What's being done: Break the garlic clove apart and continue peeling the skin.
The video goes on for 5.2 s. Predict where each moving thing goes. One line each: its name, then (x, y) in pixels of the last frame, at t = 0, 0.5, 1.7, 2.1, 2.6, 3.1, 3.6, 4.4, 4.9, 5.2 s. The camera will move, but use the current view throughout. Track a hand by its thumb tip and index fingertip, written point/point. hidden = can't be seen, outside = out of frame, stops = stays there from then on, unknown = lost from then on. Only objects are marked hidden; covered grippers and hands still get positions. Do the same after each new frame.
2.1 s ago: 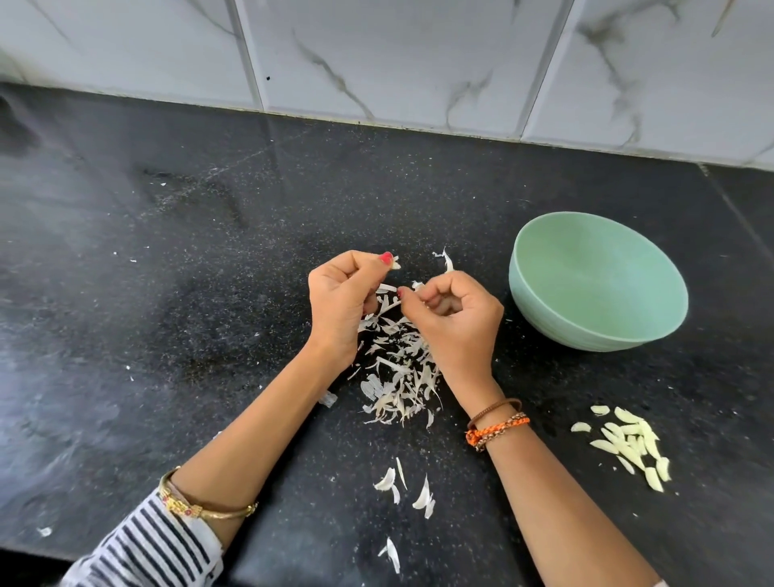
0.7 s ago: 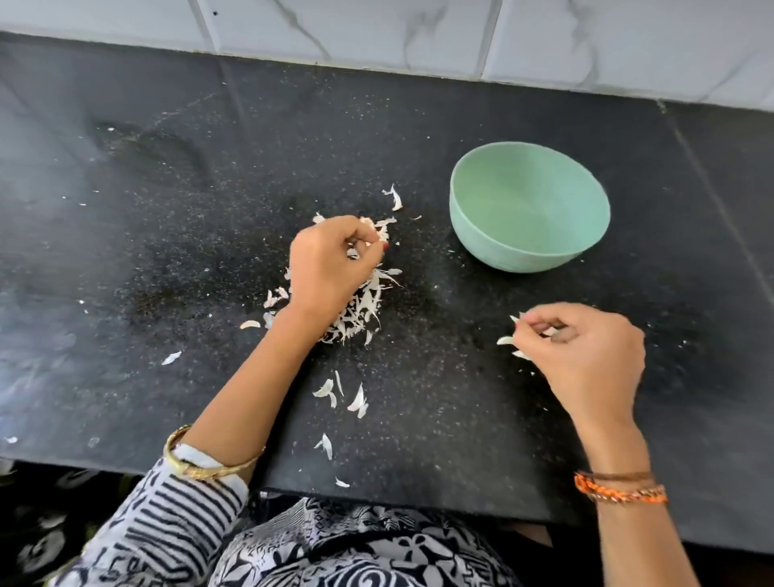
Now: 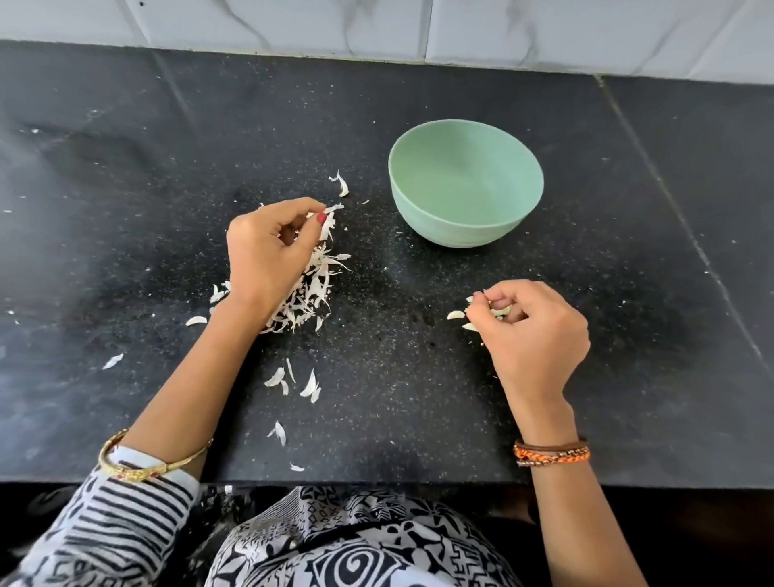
pile of white garlic skins: (305, 286) (305, 286) (290, 271) (285, 272) (270, 247) (271, 252) (275, 252) (244, 253) (239, 267) (239, 269)
left hand: (317, 209)/(323, 207) (283, 208)/(289, 195) (243, 208)/(258, 187) (253, 204)/(267, 193) (229, 191)/(237, 177) (245, 208)/(252, 198) (254, 229)/(255, 215) (235, 211)/(254, 207) (220, 210)/(242, 199) (227, 207)/(246, 196)
right hand: (480, 293)/(484, 298) (315, 253)/(311, 221) (311, 252)/(304, 238) (322, 233)/(306, 232) (272, 308)/(276, 312) (300, 299)/(287, 291) (341, 235)/(317, 237) (281, 228)/(273, 228) (281, 241)/(258, 236) (292, 219)/(268, 221)

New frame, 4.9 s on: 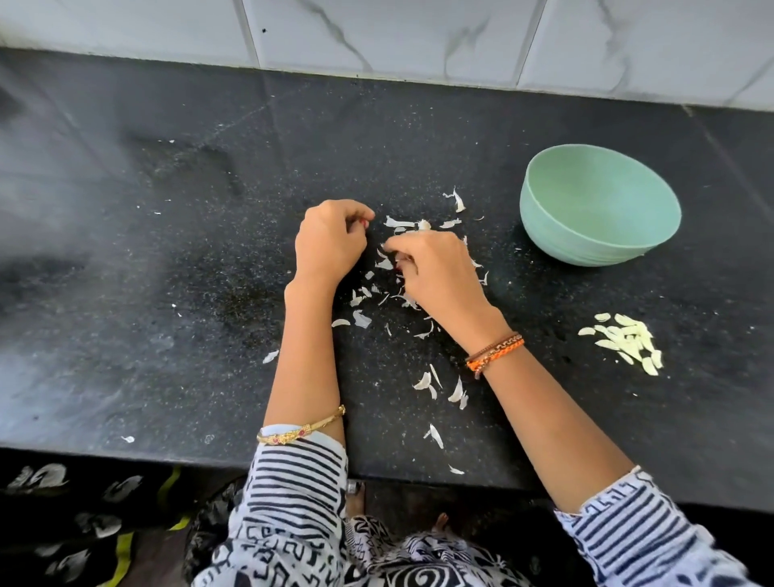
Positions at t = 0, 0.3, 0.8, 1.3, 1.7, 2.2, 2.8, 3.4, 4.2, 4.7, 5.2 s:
pile of white garlic skins: (393, 274) (415, 275) (418, 260) (456, 278) stops
small garlic clove: hidden hidden hidden hidden hidden (476, 238) (461, 232) stops
left hand: (351, 220)/(368, 211) (359, 218)/(374, 208) (364, 215)/(378, 207) (384, 220)/(389, 203) (421, 237)/(415, 219) (414, 237)/(423, 226) (443, 228)/(451, 224) (447, 228)/(456, 228) (443, 223)/(457, 218) (445, 228)/(453, 207) (443, 230)/(444, 207)
right hand: (411, 252)/(387, 246) (433, 232)/(408, 232) (412, 290)/(407, 246) (459, 242)/(448, 237) (440, 225)/(443, 208) (478, 248)/(463, 225) (468, 233)/(468, 220) (457, 235)/(458, 218) (465, 230)/(465, 209) (466, 233)/(458, 229) (462, 236)/(456, 224)

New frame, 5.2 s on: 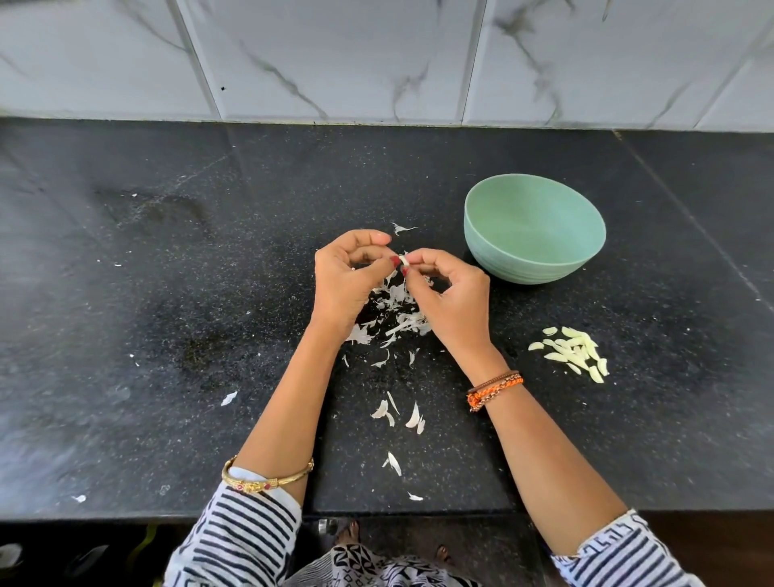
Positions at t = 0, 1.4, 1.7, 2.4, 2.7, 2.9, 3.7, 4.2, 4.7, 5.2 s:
small garlic clove: (403, 259) (428, 255) (417, 260) (408, 269) (407, 267) (410, 265) (418, 269) (408, 269) (411, 266) (414, 263)
left hand: (391, 261)/(388, 241) (371, 253)/(384, 248) (409, 260)/(413, 252) (396, 264)/(395, 271) (396, 258)/(407, 269) (400, 256)/(413, 271) (408, 270)/(416, 270) (399, 272)/(404, 281) (401, 275)/(405, 278) (402, 257)/(390, 272)
right hand: (409, 266)/(403, 255) (435, 259)/(422, 242) (430, 259)/(420, 255) (418, 267)/(412, 268) (421, 261)/(411, 261) (425, 264)/(412, 258) (432, 264)/(425, 264) (438, 247)/(417, 261) (432, 258)/(423, 253) (425, 263)/(414, 255)

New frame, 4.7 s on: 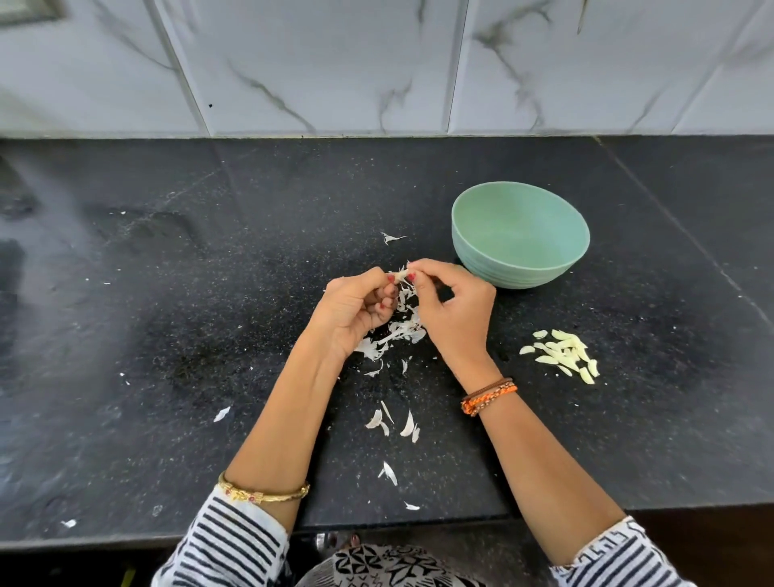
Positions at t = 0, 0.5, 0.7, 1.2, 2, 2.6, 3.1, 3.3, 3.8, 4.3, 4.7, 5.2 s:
small garlic clove: (400, 275) (403, 272) (407, 274) (405, 283) (405, 271) (405, 282) (388, 265) (384, 259) (399, 276) (411, 278) (412, 275) (372, 252)
left hand: (392, 283)/(394, 287) (391, 266)/(380, 282) (390, 272)/(397, 261) (395, 284)/(402, 281) (404, 291)/(395, 277) (398, 280)/(402, 264) (376, 258)/(384, 265) (372, 256)/(378, 257) (392, 276)/(397, 275) (401, 274)/(404, 277) (400, 263)/(402, 273) (360, 249)/(366, 255)
right hand: (421, 266)/(412, 261) (415, 271)/(403, 264) (420, 270)/(408, 265) (414, 277)/(406, 270) (415, 270)/(406, 271) (413, 275)/(408, 278) (425, 276)/(418, 276) (428, 280)/(406, 265) (406, 274)/(402, 274) (419, 278)/(410, 281) (419, 270)/(408, 277) (426, 261)/(416, 254)

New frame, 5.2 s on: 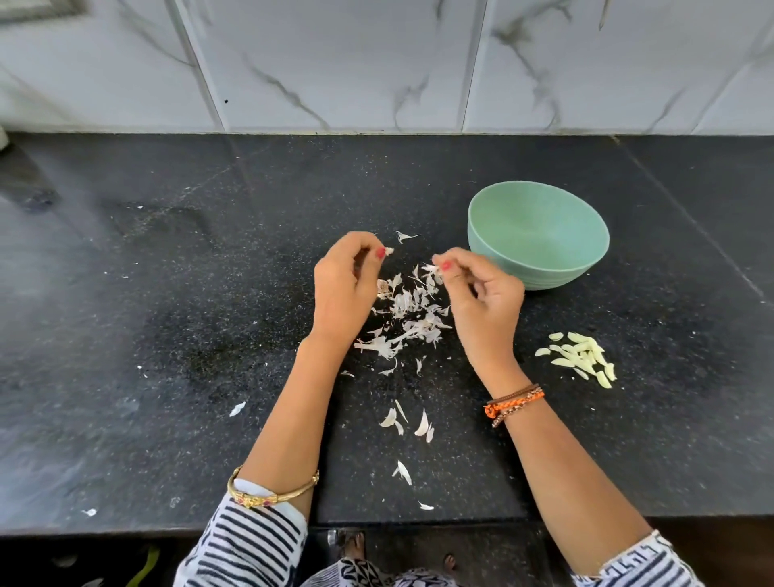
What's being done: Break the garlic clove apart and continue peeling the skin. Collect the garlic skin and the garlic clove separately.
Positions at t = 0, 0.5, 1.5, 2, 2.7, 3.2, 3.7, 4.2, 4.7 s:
pile of white garlic skins: (406, 312) (406, 312) (406, 312) (406, 312) (406, 312) (406, 312) (377, 315) (384, 348) (336, 324)
small garlic clove: (388, 251) (403, 264) (438, 273) hidden hidden hidden hidden hidden hidden
left hand: (376, 247)/(382, 253) (394, 251)/(393, 274) (372, 262)/(386, 243) (383, 266)/(394, 253) (414, 308)/(419, 306) (395, 310)/(414, 306) (327, 293)/(312, 265) (288, 282)/(313, 285) (263, 300)/(288, 303)
right hand: (443, 260)/(434, 254) (413, 273)/(410, 257) (440, 274)/(433, 278) (504, 291)/(496, 303) (580, 337)/(578, 334) (445, 334)/(450, 306) (387, 237)/(417, 221) (399, 328)/(396, 298) (358, 333)/(329, 329)

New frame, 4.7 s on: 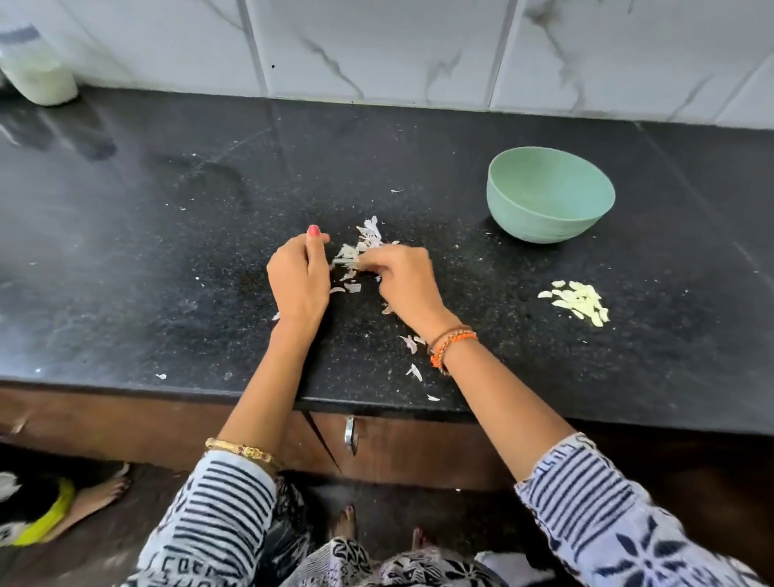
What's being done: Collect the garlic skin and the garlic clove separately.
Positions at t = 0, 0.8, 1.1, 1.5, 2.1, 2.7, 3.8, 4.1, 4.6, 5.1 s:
pile of white garlic skins: (365, 257) (374, 266) (353, 238) (379, 247) (383, 247) (374, 249) stops
bunch of peeled garlic cloves: (578, 301) (578, 301) (578, 301) (578, 301) (578, 301) (586, 293) (601, 270) (606, 263) (545, 186) (539, 212)
left hand: (307, 224)/(325, 235) (303, 224)/(335, 223) (249, 241)/(279, 237) (317, 233)/(334, 229) (365, 226)/(375, 217) (496, 259)/(503, 250) (485, 237)/(493, 232) (456, 193)/(464, 184) (454, 199)/(458, 178) (462, 198)/(467, 179)
right hand: (382, 268)/(358, 262) (345, 328)/(405, 254) (336, 241)/(364, 219) (454, 230)/(477, 230) (425, 267)/(417, 249) (546, 273)/(578, 265) (549, 277)/(572, 302) (572, 229)/(602, 247) (537, 157)/(537, 168) (531, 125)/(567, 164)

